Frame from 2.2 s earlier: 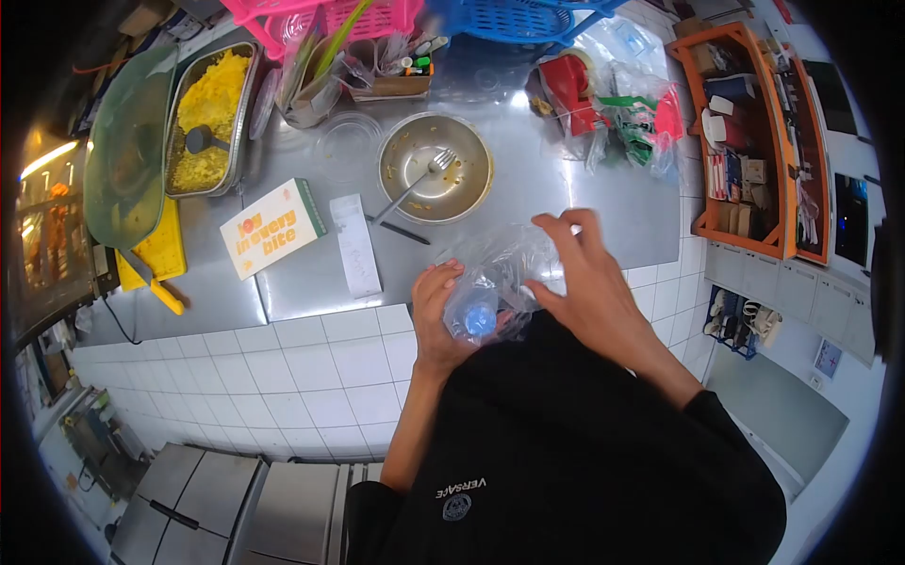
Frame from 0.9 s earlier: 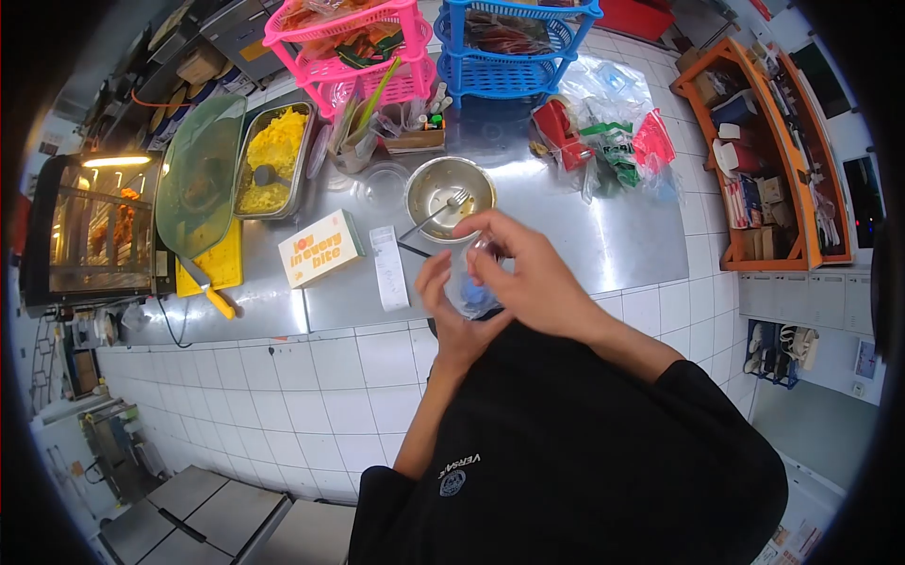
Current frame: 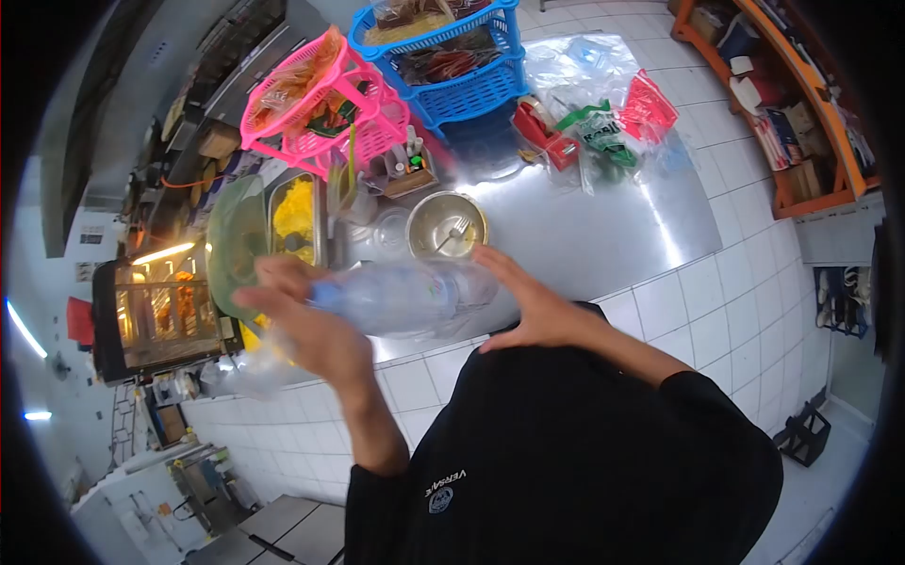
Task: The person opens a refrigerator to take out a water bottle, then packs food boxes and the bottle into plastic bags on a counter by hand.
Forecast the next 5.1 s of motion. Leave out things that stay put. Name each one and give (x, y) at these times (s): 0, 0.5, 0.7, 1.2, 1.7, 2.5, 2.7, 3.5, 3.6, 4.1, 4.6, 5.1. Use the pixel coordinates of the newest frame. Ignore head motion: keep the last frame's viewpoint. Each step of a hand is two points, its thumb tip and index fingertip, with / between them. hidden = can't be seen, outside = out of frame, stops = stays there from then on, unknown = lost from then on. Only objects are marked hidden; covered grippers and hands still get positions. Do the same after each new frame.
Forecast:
water bottle with blue cap: (371, 298) (303, 281) (324, 269) (359, 278) (383, 318) (474, 285) (483, 295) (469, 299) (468, 298) (474, 301) (480, 300) hidden
narrow clear plastic bag: (389, 299) (356, 280) (380, 258) (397, 264) (408, 303) (475, 282) (483, 290) (472, 297) (472, 294) (481, 291) (480, 289) (474, 308)
silver drink can: (464, 287) (465, 266) (489, 236) (475, 242) (454, 262) hidden hidden hidden hidden hidden hidden hidden
thin clear plastic strip: hidden hidden hidden hidden hidden hidden hidden hidden (497, 277) (485, 325) (482, 314) (464, 303)
left hand: (239, 297)/(304, 289) (58, 251)/(125, 270) (70, 232)/(146, 255) (114, 291)/(186, 323) (213, 388)/(288, 387) (473, 283)/(465, 304) (473, 297)/(471, 300) (470, 304)/(459, 309) (468, 302)/(459, 305) (475, 320)/(468, 316) (471, 320)/(467, 318) (464, 313)/(459, 306)
right hand: (491, 325)/(484, 251) (528, 289)/(464, 200) (489, 281)/(438, 231) (497, 230)/(441, 222) (426, 241)/(435, 269) (388, 138)/(389, 137) (384, 133)/(384, 133) (471, 165)/(475, 166) (512, 239)/(517, 235) (492, 317)/(500, 318) (497, 322)/(492, 316) (473, 297)/(464, 289)

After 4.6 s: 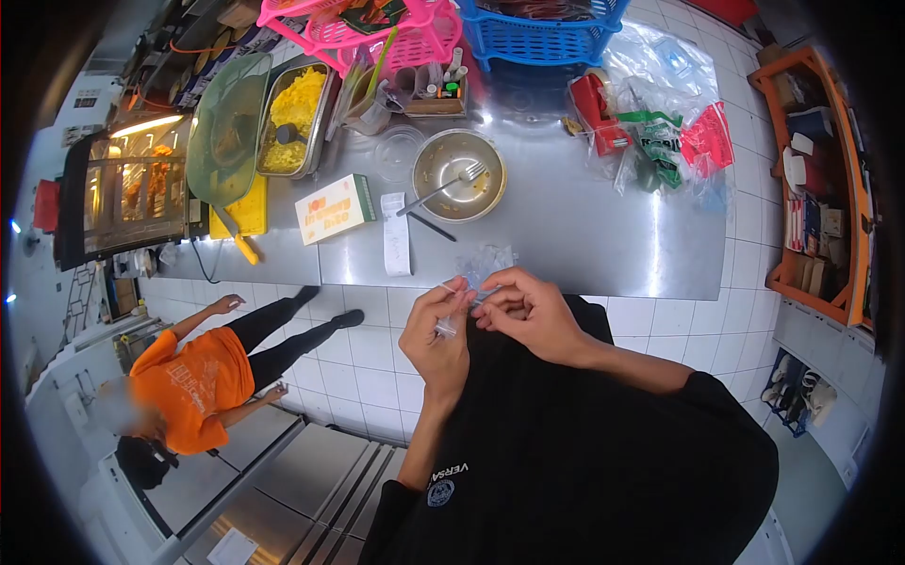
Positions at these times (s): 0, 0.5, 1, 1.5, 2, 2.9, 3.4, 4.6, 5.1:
narrow clear plastic bag: (485, 267) (474, 288) (474, 280) (476, 276) (479, 295) (475, 280) (475, 268) (468, 264) (475, 272)
thin clear plastic strip: (478, 295) (464, 279) (461, 278) (461, 279) (467, 282) (470, 280) (470, 273) (477, 266) (478, 298)
left hand: (464, 298)/(462, 295) (460, 289)/(456, 279) (458, 289)/(453, 276) (457, 289)/(453, 276) (453, 301)/(464, 281) (453, 311)/(465, 281) (437, 295)/(452, 268) (447, 293)/(459, 281) (439, 305)/(453, 297)
right hand: (491, 309)/(487, 299) (476, 278)/(469, 265) (475, 288)/(467, 276) (477, 286)/(466, 274) (477, 279)/(468, 278) (473, 255)/(463, 255) (490, 264)/(482, 253) (489, 251)/(489, 254) (494, 285)/(497, 291)

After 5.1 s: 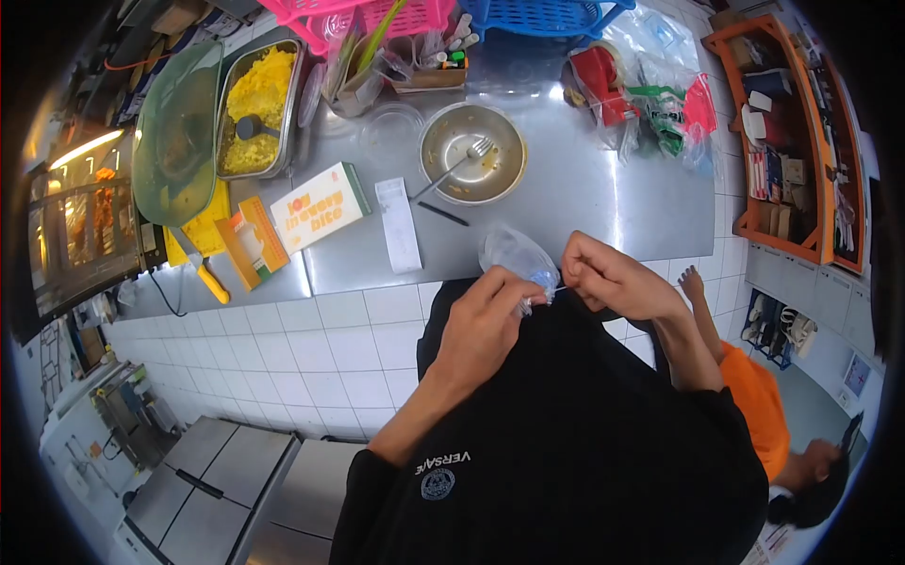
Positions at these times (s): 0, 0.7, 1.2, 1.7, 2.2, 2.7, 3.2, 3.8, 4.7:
water bottle with blue cap: (526, 266) (562, 234) (582, 211) stops
narrow clear plastic bag: (516, 258) (555, 231) (576, 205) stops
thin clear plastic strip: (560, 290) (621, 270) hidden hidden hidden hidden hidden hidden hidden
large clear plastic bag: hidden (644, 51) (644, 51) (646, 47) (649, 65) (661, 61) (655, 57) (728, 79) (798, 100)
left hand: (512, 304)/(537, 293) (588, 249)/(598, 244) (611, 194)/(602, 188) (635, 179)/(589, 173) (742, 116)/(742, 92) (678, 106)/(665, 78) (678, 106)/(658, 77) (663, 89)/(649, 58) (765, 91)/(754, 93)
right hand: (572, 272)/(576, 279) (709, 120)/(703, 114) (681, 65)/(682, 61) (648, 44)/(650, 47) (665, 73)/(658, 71) (666, 84)/(662, 75) (658, 77)/(657, 73) (721, 64)/(716, 69) (815, 148)/(819, 126)

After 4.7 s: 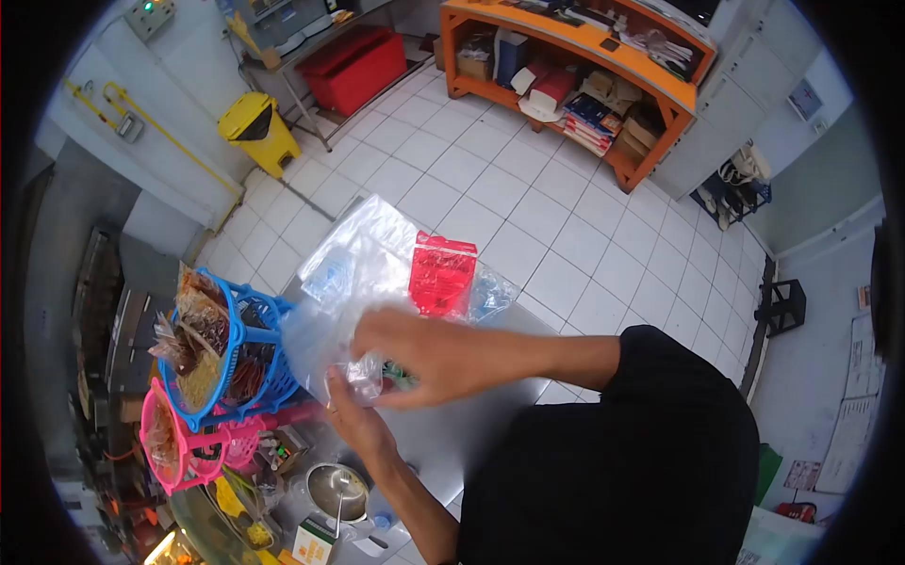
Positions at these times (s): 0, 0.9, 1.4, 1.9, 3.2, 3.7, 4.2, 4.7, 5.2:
large clear plastic bag: (339, 336) outside outside outside outside (551, 564) outside outside outside
printed cardboard food box: (314, 541) (314, 541) (314, 541) (314, 541) (314, 541) (314, 541) (312, 552) outside outside
left hand: (332, 371)/(348, 355) (391, 560)/(385, 540) outside outside outside outside outside/(428, 564) outside outside
right hand: (382, 378)/(364, 337) (384, 551)/(390, 548) outside outside (558, 513)/(548, 515) (548, 501)/(540, 495) outside/(297, 559) outside outside

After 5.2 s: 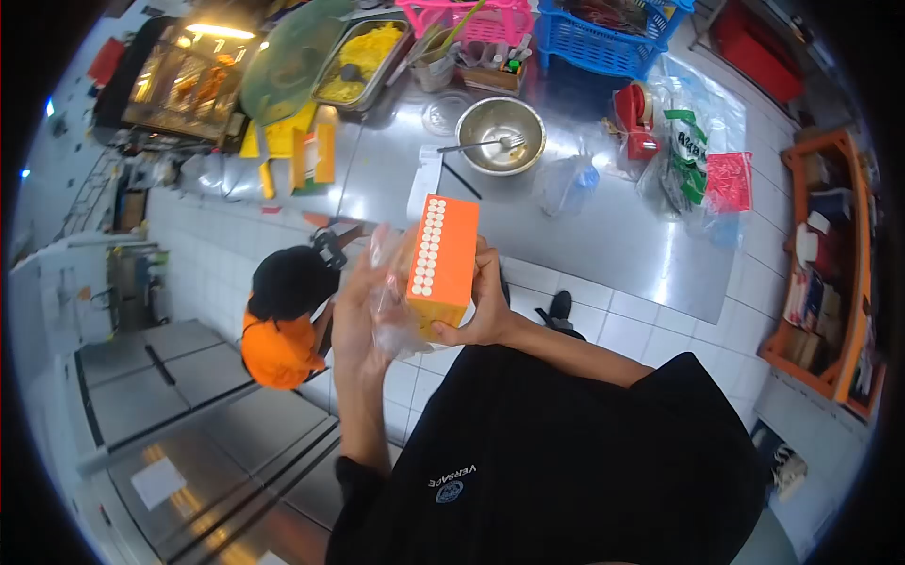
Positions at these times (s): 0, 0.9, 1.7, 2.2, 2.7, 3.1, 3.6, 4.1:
large clear plastic bag: (389, 297) (717, 326) (650, 225) (635, 228) (627, 245) (641, 235) (661, 223) (667, 192)
printed cardboard food box: (443, 261) (688, 251) (735, 264) (650, 243) (643, 244) (635, 250) (662, 223) (662, 223)
left hand: (377, 268)/(379, 229) (744, 458)/(779, 372) (683, 373)/(661, 285) (600, 256)/(607, 235) (608, 221)/(599, 225) (611, 236)/(608, 218) (632, 243)/(612, 231) (651, 218)/(638, 215)
right hand: (433, 323)/(461, 267) (674, 364)/(725, 302) (738, 306)/(762, 277) (652, 286)/(684, 252) (634, 272)/(655, 238) (632, 268)/(632, 237) (721, 239)/(719, 229) (761, 210)/(753, 189)

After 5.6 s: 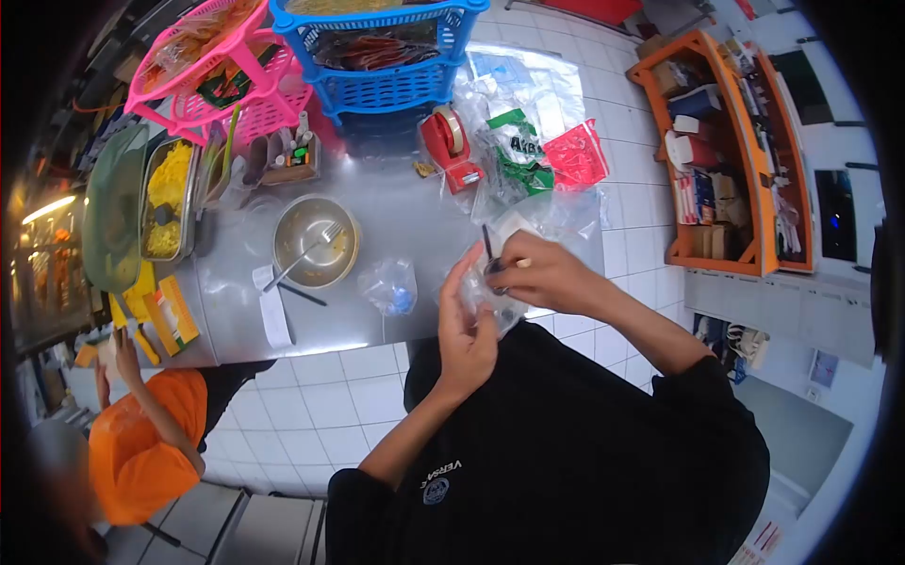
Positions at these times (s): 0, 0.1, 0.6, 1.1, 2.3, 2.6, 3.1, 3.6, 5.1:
large clear plastic bag: (523, 254) (521, 256) (530, 268) (479, 262) (500, 271) (489, 297) (498, 289) (521, 270) (493, 258)
printed cardboard food box: (518, 240) (518, 240) (518, 240) (518, 240) (518, 240) (518, 240) (518, 240) (503, 264) (495, 272)
white paper receipt: (271, 305) (271, 305) (271, 305) (271, 305) (456, 281) (460, 275) hidden hidden hidden
left hand: (488, 303)/(474, 255) (507, 299)/(499, 257) (483, 306)/(468, 263) (304, 359)/(317, 356) (467, 311)/(451, 303) (469, 354)/(472, 349) (513, 330)/(501, 329) (521, 280)/(512, 269) (491, 300)/(451, 282)
right hand: (516, 289)/(514, 283) (509, 298)/(510, 292) (522, 293)/(507, 286) (494, 260)/(487, 249) (524, 257)/(510, 247) (494, 295)/(477, 276) (481, 288)/(463, 275) (602, 265)/(581, 255) (519, 244)/(508, 226)

